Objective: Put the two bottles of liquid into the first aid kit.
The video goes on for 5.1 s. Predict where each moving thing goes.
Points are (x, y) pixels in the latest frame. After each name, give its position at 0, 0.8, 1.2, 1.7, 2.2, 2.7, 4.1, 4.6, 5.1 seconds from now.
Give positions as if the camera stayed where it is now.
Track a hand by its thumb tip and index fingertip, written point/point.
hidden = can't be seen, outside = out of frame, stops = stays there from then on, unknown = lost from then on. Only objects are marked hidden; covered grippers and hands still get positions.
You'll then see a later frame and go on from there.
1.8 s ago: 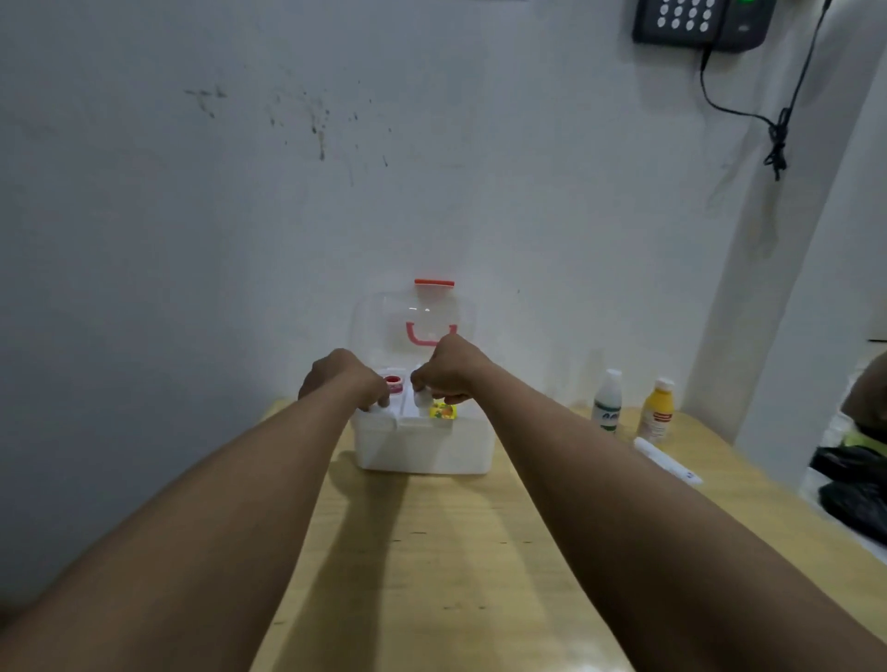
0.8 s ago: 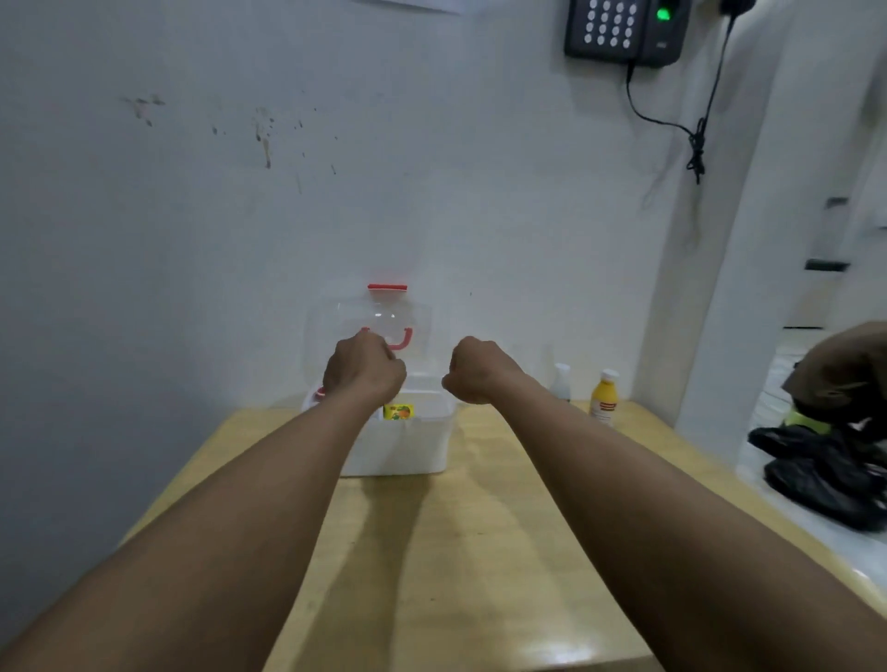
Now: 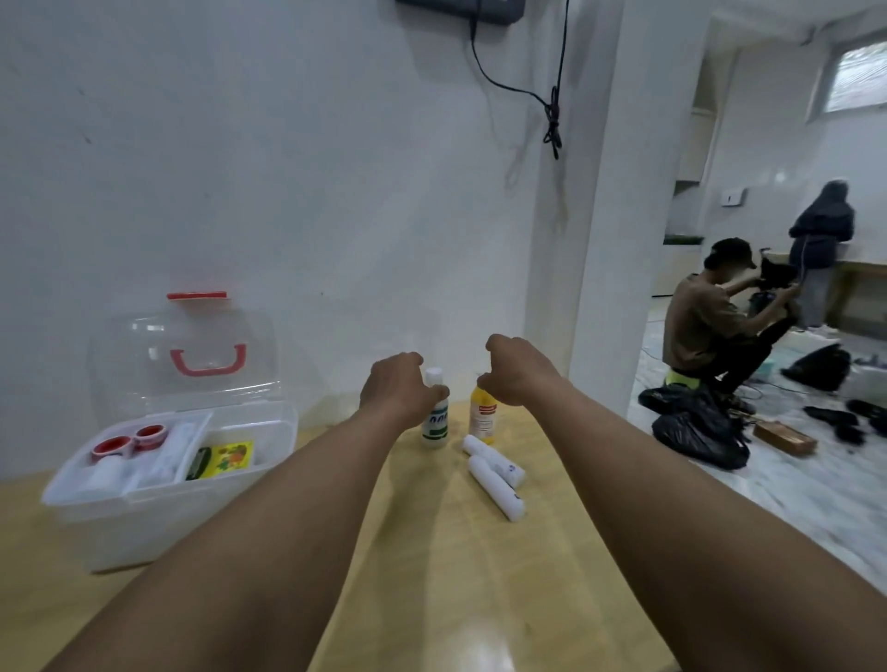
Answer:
white bottle with green label: (435, 413) (432, 400) (383, 363) (260, 340) (236, 397) (259, 427) hidden (263, 407) (263, 407)
yellow bottle with white cap: (482, 412) (480, 399) (442, 367) (329, 332) (270, 354) (279, 366) (261, 424) (269, 443) (265, 441)
left hand: (445, 386)/(419, 366) (441, 377)/(425, 370) (392, 332)/(377, 325) (271, 306)/(254, 292) (242, 363)/(232, 352) (263, 399)/(252, 382) (207, 417)/(197, 393) (207, 418)/(197, 399) (295, 363)/(293, 348)
right hand: (484, 375)/(491, 351) (475, 374)/(483, 370) (435, 338)/(441, 333) (319, 292)/(336, 282) (264, 315)/(281, 306) (276, 329)/(289, 321) (247, 395)/(268, 387) (248, 443)/(279, 421) (380, 386)/(379, 380)

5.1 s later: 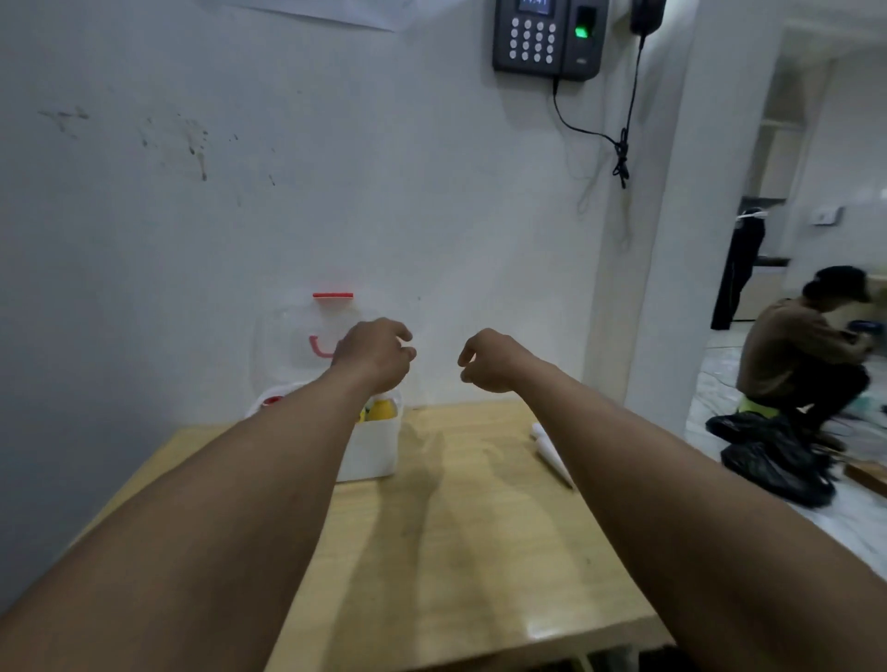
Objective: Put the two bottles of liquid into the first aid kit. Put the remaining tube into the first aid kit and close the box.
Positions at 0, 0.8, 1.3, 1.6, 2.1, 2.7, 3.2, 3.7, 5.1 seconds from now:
white tube-shaped roll: (554, 461) (554, 461) (561, 468) (552, 469) (509, 410) (370, 352) (354, 379) (361, 402) (369, 414)
white tube-shaped roll: (539, 432) (539, 432) (568, 443) (570, 442) (548, 394) (425, 349) (388, 373) (389, 397) (388, 413)
left hand: (412, 345)/(408, 336) (555, 442)/(527, 448) (560, 445)/(544, 453) (555, 449)/(541, 456) (512, 387)/(494, 398) (376, 334)/(365, 345) (356, 362)/(351, 352) (362, 394)/(361, 371) (360, 406)/(360, 411)
right hand: (472, 369)/(468, 366) (569, 444)/(578, 448) (580, 438)/(563, 436) (572, 446)/(582, 446) (543, 392)/(563, 412) (428, 353)/(430, 352) (386, 374)/(390, 360) (386, 395)/(387, 378) (407, 394)/(400, 403)

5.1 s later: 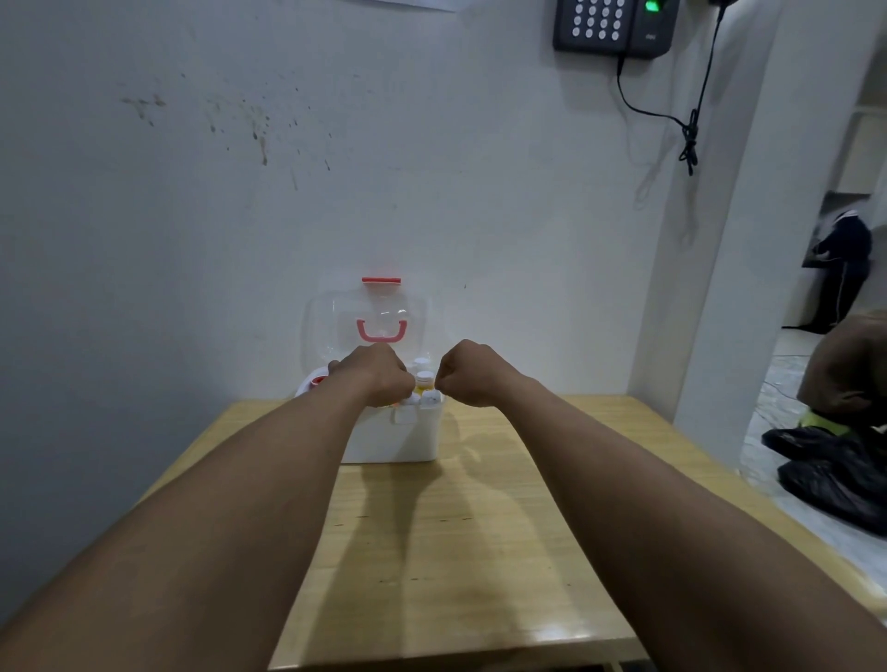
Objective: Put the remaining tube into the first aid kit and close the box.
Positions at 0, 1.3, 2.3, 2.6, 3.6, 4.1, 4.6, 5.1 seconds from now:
white first aid box with clear lid and red latch: (388, 427) (372, 413) (369, 418) (367, 418) (373, 419) (373, 417) (377, 414) (450, 387)
left hand: (405, 389)/(404, 394) (348, 293)/(332, 272) (350, 371)/(331, 375) (353, 375)/(334, 377) (370, 416)/(329, 366) (361, 423)/(328, 368) (353, 430)/(324, 365) (425, 401)/(400, 340)
right hand: (451, 380)/(443, 389) (415, 284)/(431, 283) (395, 376)/(421, 371) (395, 360)/(423, 364) (388, 422)/(427, 366) (389, 432)/(424, 368) (422, 434)/(432, 368) (489, 406)/(499, 345)

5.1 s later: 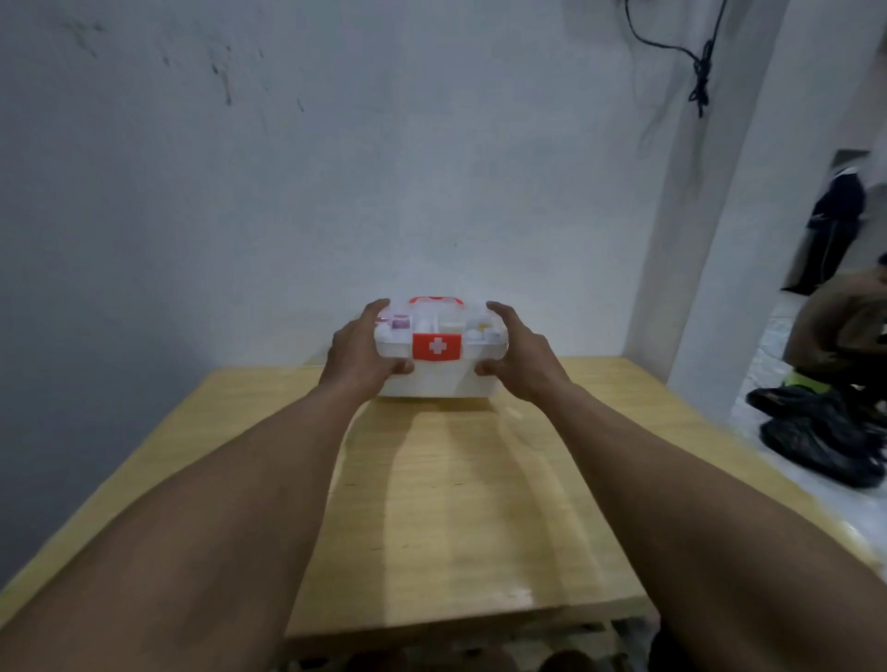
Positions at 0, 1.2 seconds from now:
white first aid box with clear lid and red latch: (439, 351) (480, 350)
left hand: (413, 365)/(386, 302) (468, 368)/(432, 305)
right hand: (481, 370)/(491, 305) (547, 330)/(554, 265)

